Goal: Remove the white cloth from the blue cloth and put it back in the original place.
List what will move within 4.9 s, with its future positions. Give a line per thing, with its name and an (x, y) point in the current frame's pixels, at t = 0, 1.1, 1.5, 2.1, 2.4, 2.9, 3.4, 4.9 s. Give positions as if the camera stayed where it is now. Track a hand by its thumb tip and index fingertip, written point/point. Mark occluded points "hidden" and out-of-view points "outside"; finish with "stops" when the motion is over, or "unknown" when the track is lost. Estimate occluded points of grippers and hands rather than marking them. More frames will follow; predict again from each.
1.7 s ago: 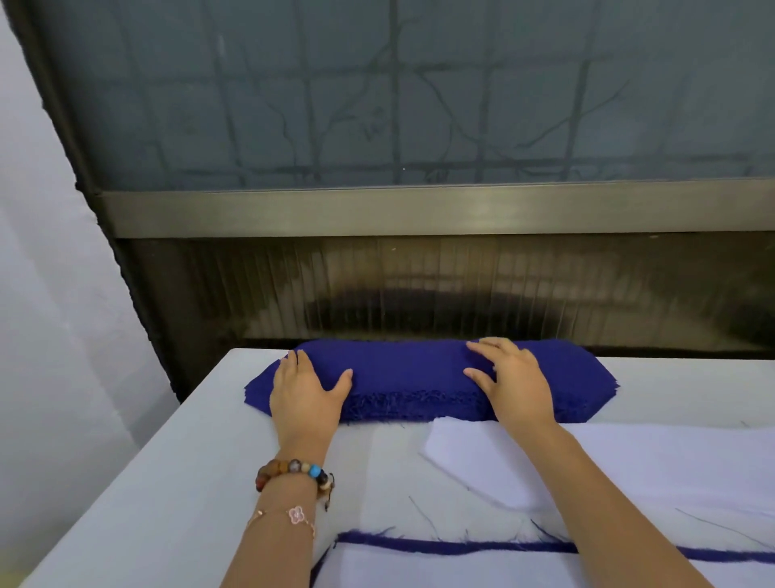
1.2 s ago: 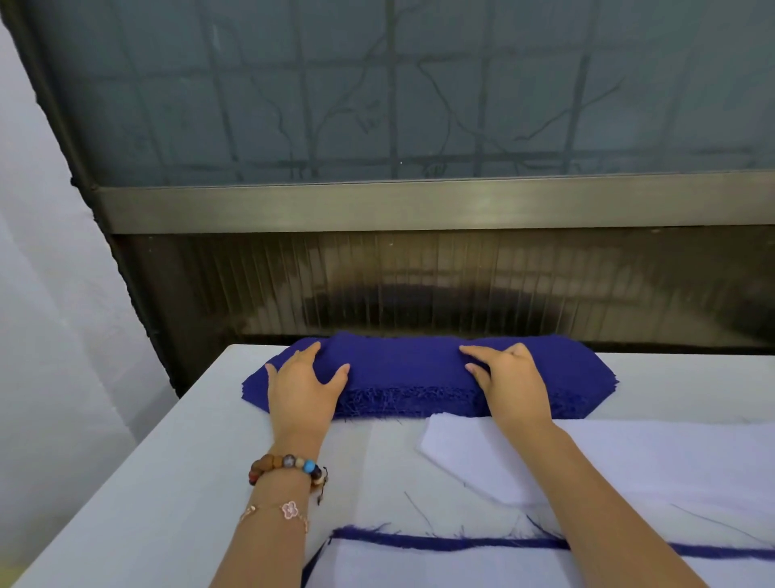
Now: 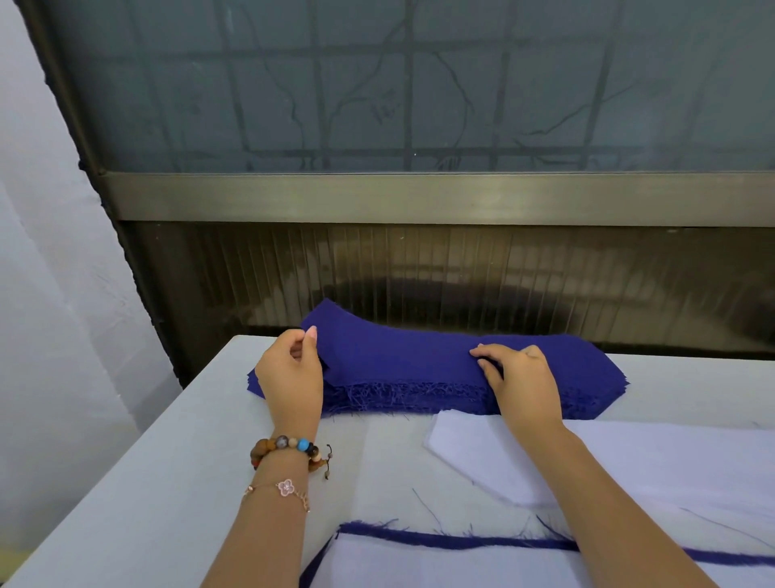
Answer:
blue fabric panel: (430, 356) (433, 350) (442, 349) (457, 356) (457, 351) (487, 359) (534, 461) outside
left hand: (307, 329)/(310, 339) (304, 330)/(310, 320) (306, 332)/(310, 327) (317, 334)/(318, 306) (330, 338)/(322, 314) (349, 352)/(337, 321) (348, 454)/(329, 407) (350, 582)/(353, 543)
right hand: (485, 354)/(479, 340) (511, 355)/(521, 344) (553, 356)/(583, 353) (607, 348)/(605, 358) (615, 345)/(615, 353) (695, 358)/(692, 367) outside outside

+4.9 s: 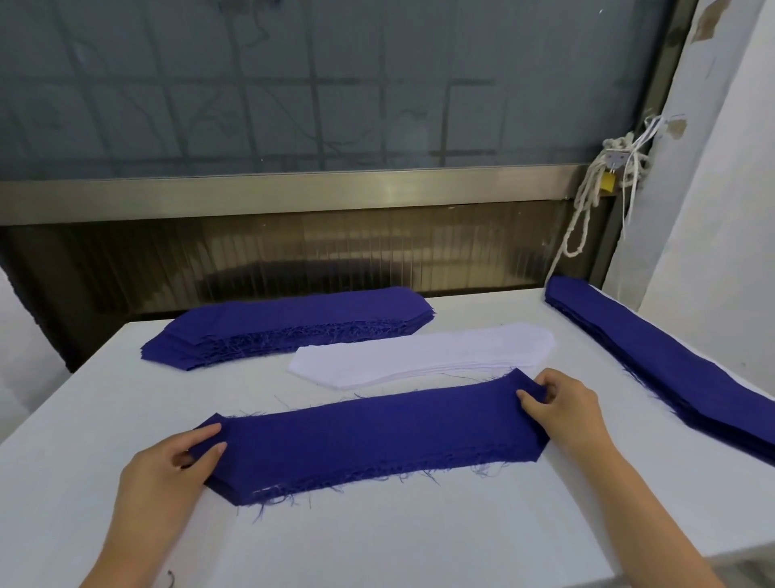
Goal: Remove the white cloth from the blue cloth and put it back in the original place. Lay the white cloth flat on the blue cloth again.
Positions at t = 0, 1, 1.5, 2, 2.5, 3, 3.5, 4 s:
left hand: (222, 446)/(224, 425) (192, 456)/(209, 431) (190, 463)/(210, 430) (243, 460)/(259, 441) (232, 455)/(260, 443) (242, 368)/(264, 359) (262, 337)/(257, 313) (246, 314)/(248, 313)
right hand: (522, 396)/(537, 403) (534, 391)/(536, 386) (541, 393)/(533, 390) (502, 400)/(496, 396) (508, 392)/(486, 403) (426, 344)/(414, 351) (356, 322)/(346, 306) (346, 304)/(349, 296)

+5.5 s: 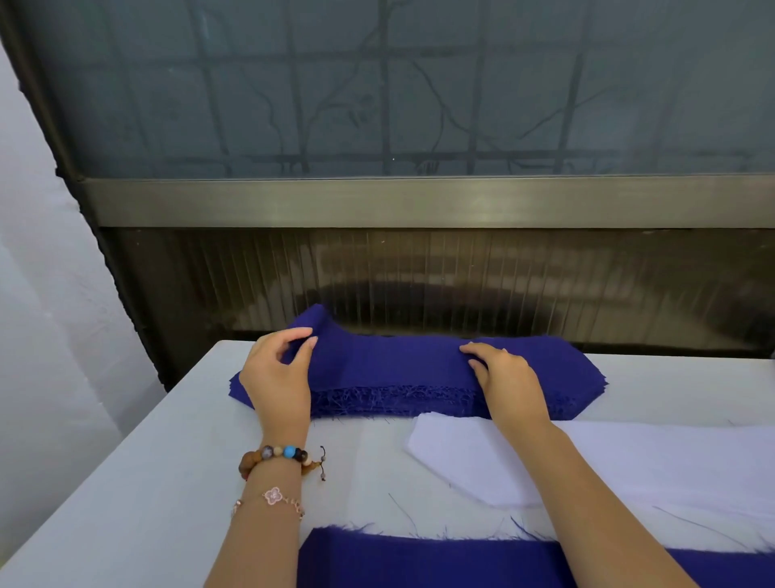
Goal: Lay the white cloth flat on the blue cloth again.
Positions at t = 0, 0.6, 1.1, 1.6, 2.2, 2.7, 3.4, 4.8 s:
blue fabric panel: (418, 361) (410, 352) (409, 356) (420, 352) (431, 359) (433, 359) (496, 397) outside
left hand: (308, 339)/(302, 327) (284, 333)/(278, 314) (282, 336)/(275, 318) (285, 342)/(276, 326) (295, 346)/(297, 329) (298, 348)/(294, 320) (331, 403)/(320, 362) (320, 575)/(319, 524)
right hand: (477, 354)/(469, 336) (475, 356)/(478, 312) (478, 354)/(485, 333) (547, 358)/(570, 366) (584, 348)/(604, 324) (558, 360)/(565, 328) (703, 414)/(694, 364) outside

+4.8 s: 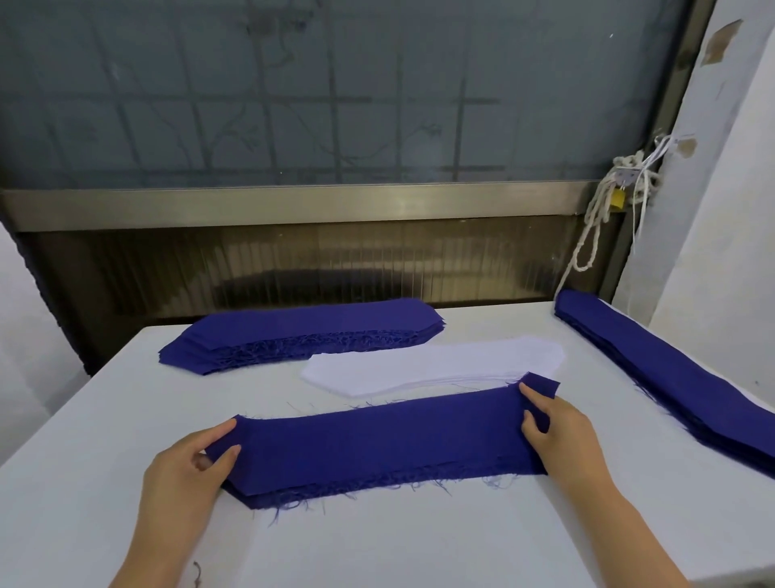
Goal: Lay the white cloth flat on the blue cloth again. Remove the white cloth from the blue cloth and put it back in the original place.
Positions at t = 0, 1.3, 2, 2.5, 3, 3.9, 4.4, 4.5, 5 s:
left hand: (236, 446)/(235, 419) (217, 460)/(228, 432) (215, 460)/(225, 440) (204, 463)/(232, 441) (243, 461)/(252, 435) (280, 380)/(267, 403) (330, 351)/(330, 349) (330, 354)/(332, 354) (325, 352)/(311, 338)
right hand: (527, 412)/(524, 378) (554, 415)/(544, 406) (559, 406)/(552, 409) (556, 408)/(537, 400) (524, 411)/(526, 397) (487, 374)/(514, 382) (461, 350)/(462, 348) (459, 351)/(460, 351) (454, 349)/(451, 333)

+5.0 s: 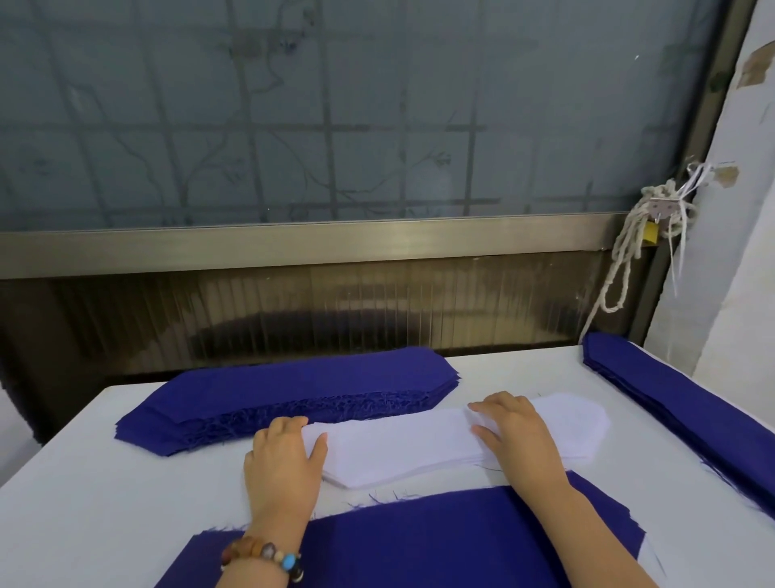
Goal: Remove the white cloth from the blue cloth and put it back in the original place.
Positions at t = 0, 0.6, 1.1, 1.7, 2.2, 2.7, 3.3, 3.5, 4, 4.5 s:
left hand: (318, 424)/(301, 404) (320, 430)/(315, 419) (334, 431)/(329, 410) (334, 423)/(342, 419) (334, 425)/(338, 424) (325, 430)/(335, 422) (321, 432)/(312, 412) (321, 430)/(302, 408) (318, 431)/(323, 418) (303, 436)/(309, 421)
right hand: (474, 416)/(470, 394) (476, 419)/(466, 401) (476, 417)/(470, 400) (475, 419)/(475, 381) (477, 421)/(478, 400) (513, 408)/(521, 396) (567, 403)/(583, 399) (582, 402)/(599, 404) (590, 389)/(594, 390) (588, 397)/(591, 399)

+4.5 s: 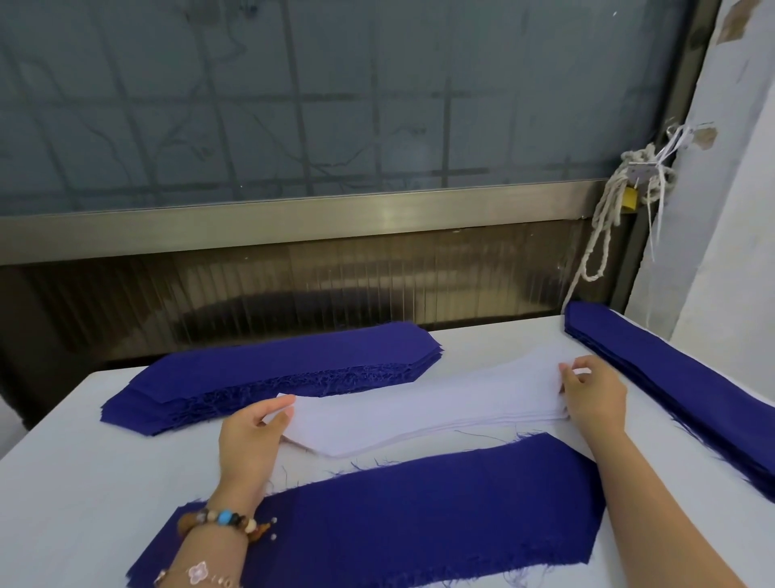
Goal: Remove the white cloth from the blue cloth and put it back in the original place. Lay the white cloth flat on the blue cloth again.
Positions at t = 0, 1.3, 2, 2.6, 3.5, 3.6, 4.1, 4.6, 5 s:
thin white cloth panel: (426, 402) (392, 447) (381, 507) (373, 508) (376, 507) (375, 508) (374, 509) stops
left hand: (286, 410)/(293, 396) (192, 455)/(199, 432) (176, 537)/(189, 517) (162, 542)/(173, 534) (168, 543)/(183, 524) (168, 544)/(180, 527) (154, 560)/(200, 532) (214, 559)/(210, 546) (261, 441)/(271, 442)
right hand: (566, 362)/(568, 365) (580, 400)/(579, 409) (570, 451)/(574, 465) (565, 445)/(573, 460) (571, 450)/(579, 463) (571, 450)/(579, 462) (568, 456)/(554, 451) (538, 470)/(538, 468) (507, 418)/(502, 420)

